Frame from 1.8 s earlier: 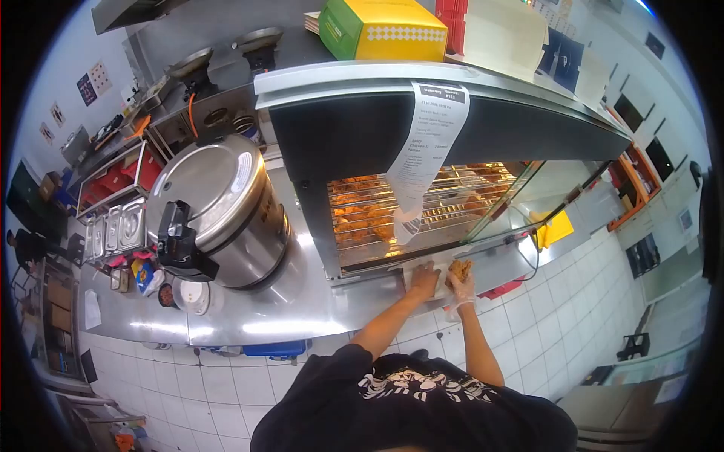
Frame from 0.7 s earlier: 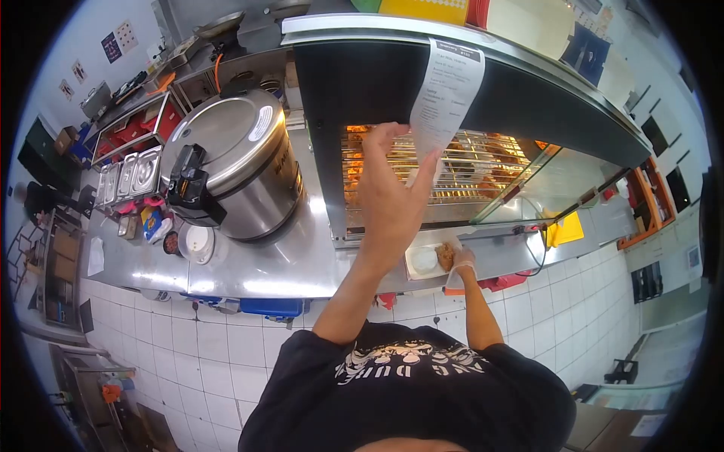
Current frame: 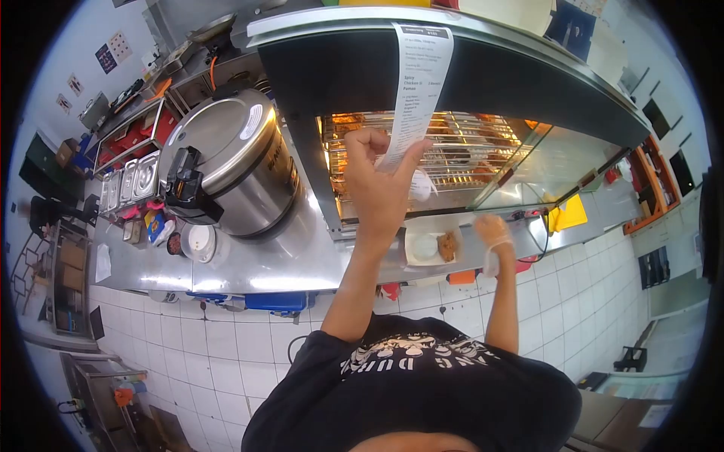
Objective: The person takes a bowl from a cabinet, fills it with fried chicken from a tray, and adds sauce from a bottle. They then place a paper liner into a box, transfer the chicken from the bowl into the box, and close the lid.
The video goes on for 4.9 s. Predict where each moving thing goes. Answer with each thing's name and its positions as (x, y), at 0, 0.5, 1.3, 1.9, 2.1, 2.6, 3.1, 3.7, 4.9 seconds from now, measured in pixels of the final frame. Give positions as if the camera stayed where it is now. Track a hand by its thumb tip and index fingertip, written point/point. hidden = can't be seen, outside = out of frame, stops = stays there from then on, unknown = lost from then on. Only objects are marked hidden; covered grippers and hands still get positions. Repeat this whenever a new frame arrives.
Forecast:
long paper receipt: (416, 104) (409, 137) (408, 138) (403, 138) (403, 136) (403, 137) (401, 110) (401, 110) hidden
sliding glass warmer door: (549, 169) (551, 170) (529, 174) (478, 165) (459, 167) (434, 165) (420, 161) (420, 161) hidden
clear plastic scale bowl: (199, 241) (199, 241) (199, 241) (199, 241) (199, 241) (199, 241) (199, 241) (199, 241) (221, 249)
white kitchen scale: (205, 252) (205, 252) (205, 252) (205, 252) (205, 252) (205, 252) (205, 252) (205, 252) (219, 262)
left hand: (424, 145)/(385, 139) (416, 210)/(387, 188) (412, 229)/(389, 205) (404, 229)/(382, 208) (405, 228)/(383, 207) (398, 235)/(374, 206) unknown
right hand: (476, 221)/(479, 221) (506, 168)/(514, 171) (469, 171)/(477, 170) (402, 203)/(397, 186) (404, 193)/(383, 188) (391, 234)/(387, 215) (437, 250)/(435, 244) (349, 299)/(346, 297) (231, 248)/(239, 239)

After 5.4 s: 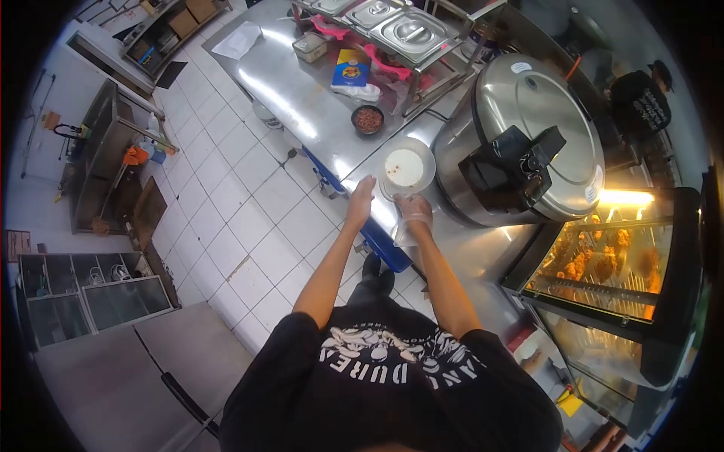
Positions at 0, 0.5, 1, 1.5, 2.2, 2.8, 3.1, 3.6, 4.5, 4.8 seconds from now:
clear plastic scale bowl: (405, 167) (410, 165) (429, 171) hidden hidden hidden hidden hidden hidden hidden
frosted glass cabinet door: (124, 303) (124, 303) (124, 303) (124, 303) (111, 307) (103, 293) stops
left hand: (368, 179)/(372, 177) (282, 286)/(291, 289) (218, 299)/(222, 306) (171, 285)/(171, 284) (90, 280)/(90, 283) (112, 277)/(113, 278) (115, 276)/(115, 279) (113, 279)/(115, 281) (112, 280)/(113, 282) (115, 284)/(116, 287)
right hand: (397, 196)/(409, 203) (395, 194)/(410, 200) (346, 273)/(359, 277) (247, 201)/(248, 195) (114, 240)/(116, 242) (117, 278)/(119, 277) (116, 273)/(117, 272) (111, 265)/(113, 264) (108, 267)/(109, 267) (110, 270)/(111, 271)

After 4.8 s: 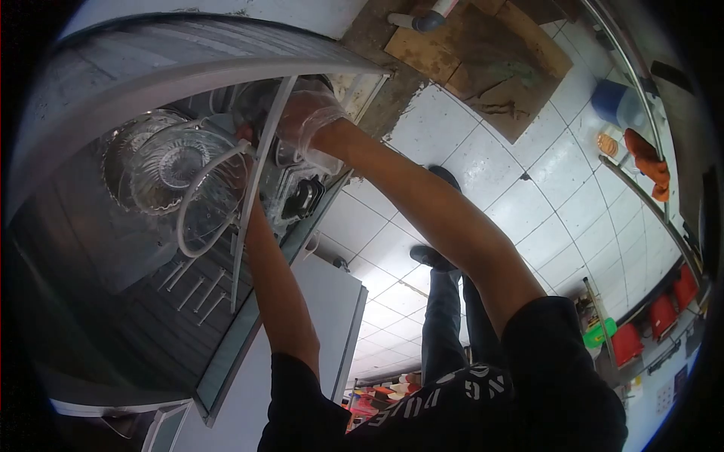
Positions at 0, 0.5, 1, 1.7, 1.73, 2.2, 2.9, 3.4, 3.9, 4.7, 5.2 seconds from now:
stainless steel mixing bowl: hidden hidden hidden hidden hidden (253, 105) (264, 117) (326, 158) (479, 237) hidden hidden
stack of steel bowls: (296, 119) (300, 130) (317, 150) (303, 139) (302, 138) (312, 136) (314, 142) (307, 134) (301, 127) stops
left hand: (245, 138)/(237, 133) (251, 118)/(246, 112) (281, 142)/(262, 139) (278, 162)/(298, 150) (274, 164)/(296, 150) (271, 149)/(295, 135) (278, 160)/(299, 146) (273, 150)/(288, 136) (260, 162)/(283, 154) unknown
right hand: (282, 124)/(277, 113) (272, 120)/(269, 109) (283, 124)/(281, 108) (294, 118)/(288, 111) (291, 120)/(285, 112) (263, 114)/(261, 105) (268, 117)/(267, 111) (364, 153)/(364, 143) (515, 242)/(519, 244) unknown

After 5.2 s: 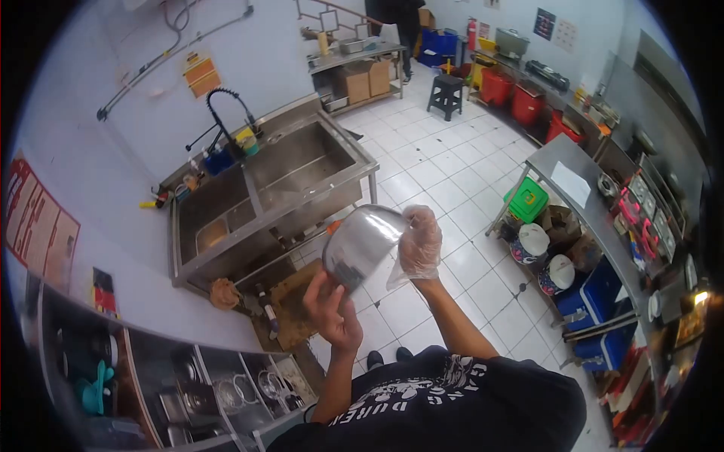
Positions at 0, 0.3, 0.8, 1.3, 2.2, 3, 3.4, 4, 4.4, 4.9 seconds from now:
stainless steel mixing bowl: (364, 246) (411, 256) (571, 320) (623, 343) (636, 360) (655, 349) (652, 338) stops
left hand: (360, 301)/(334, 281) (373, 272)/(366, 269) (551, 305)/(555, 306) (616, 324)/(621, 324) (635, 349)/(636, 346) (657, 348)/(654, 341) (655, 342)/(650, 339) (642, 365)/(633, 365) (640, 330)/(633, 326) (612, 347)/(608, 345)
right hand: (404, 224)/(406, 216) (451, 253)/(456, 252) (580, 339)/(579, 342) (623, 360)/(620, 366) (590, 418)/(584, 424) (621, 424)/(617, 427) (605, 440)/(602, 441) unknown

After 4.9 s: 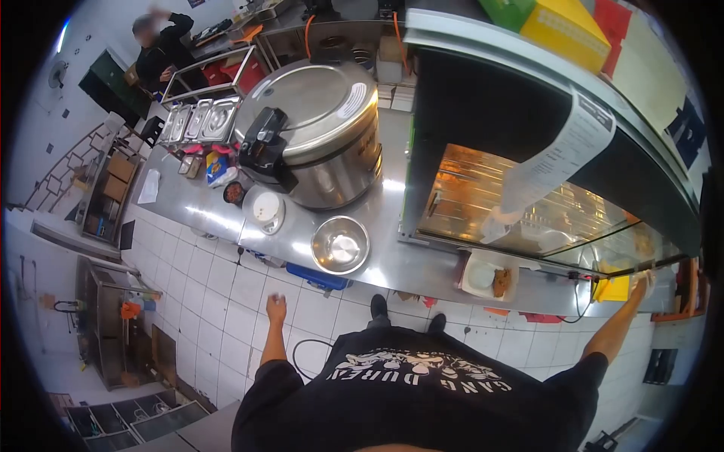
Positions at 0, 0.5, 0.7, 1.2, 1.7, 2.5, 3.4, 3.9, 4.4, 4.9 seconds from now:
sliding glass warmer door: (605, 249) (607, 243) (595, 252) (555, 243) (555, 243) (555, 243) hidden hidden hidden hidden
metal tray of fried chicken bits: hidden hidden hidden (614, 228) (610, 249) (548, 328) (321, 364) (295, 303) (298, 281) (298, 278)
left hand: (283, 295)/(277, 295) (357, 340)/(359, 335) (385, 331)/(387, 333) (509, 292)/(507, 287) (540, 289)/(540, 285) (517, 323)/(512, 307) (296, 424)/(303, 401) (266, 351)/(278, 336) (268, 318)/(283, 309) (262, 313)/(283, 307)
right hand: (643, 270)/(644, 268) (622, 261)/(626, 263) (582, 256)/(586, 255) (600, 240)/(605, 233) (620, 268)/(619, 264) (592, 343)/(588, 337) (353, 395)/(302, 368) (303, 312)/(280, 296) (297, 272)/(283, 263) (303, 251)/(296, 242)

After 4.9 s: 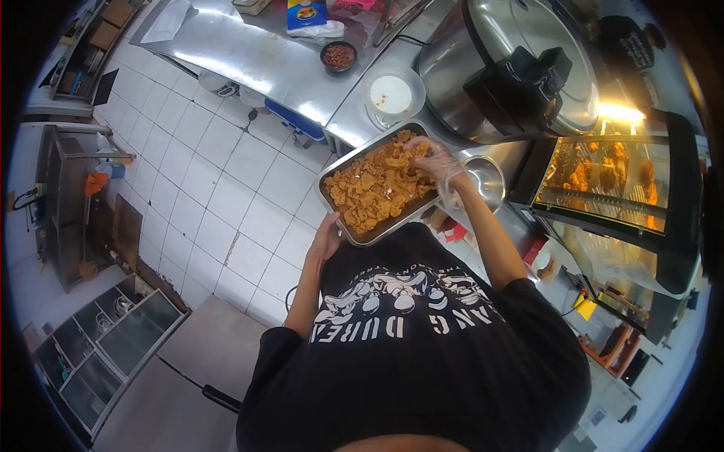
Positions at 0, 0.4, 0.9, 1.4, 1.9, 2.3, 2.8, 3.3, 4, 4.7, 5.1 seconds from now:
clear plastic scale bowl: (393, 94) (393, 94) (393, 94) (393, 94) (393, 94) (393, 94) (393, 94) (393, 94) (393, 94) (404, 94) (495, 193)
handful of fried chicken bits: (416, 153) (418, 141) (392, 89) (394, 93) (394, 93) (394, 93) (394, 93) (394, 93) (394, 93) (403, 92) (497, 191)
left hand: (336, 212)/(346, 205) (330, 208)/(339, 201) (330, 208)/(338, 201) (334, 211)/(337, 202) (331, 207)/(335, 200) (331, 208)/(338, 200) (331, 213)/(339, 204) (329, 210)/(340, 201) (325, 208)/(341, 199) (325, 210)/(342, 202) (322, 201)/(339, 195)
right hand: (413, 164)/(408, 152) (424, 143)/(424, 129) (394, 93)/(392, 81) (414, 124)/(415, 113) (407, 133)/(404, 131) (413, 111)/(421, 98) (415, 163)/(416, 154) (434, 95)/(435, 84) (441, 138)/(438, 135) (421, 127)/(419, 125) (503, 214)/(498, 210)

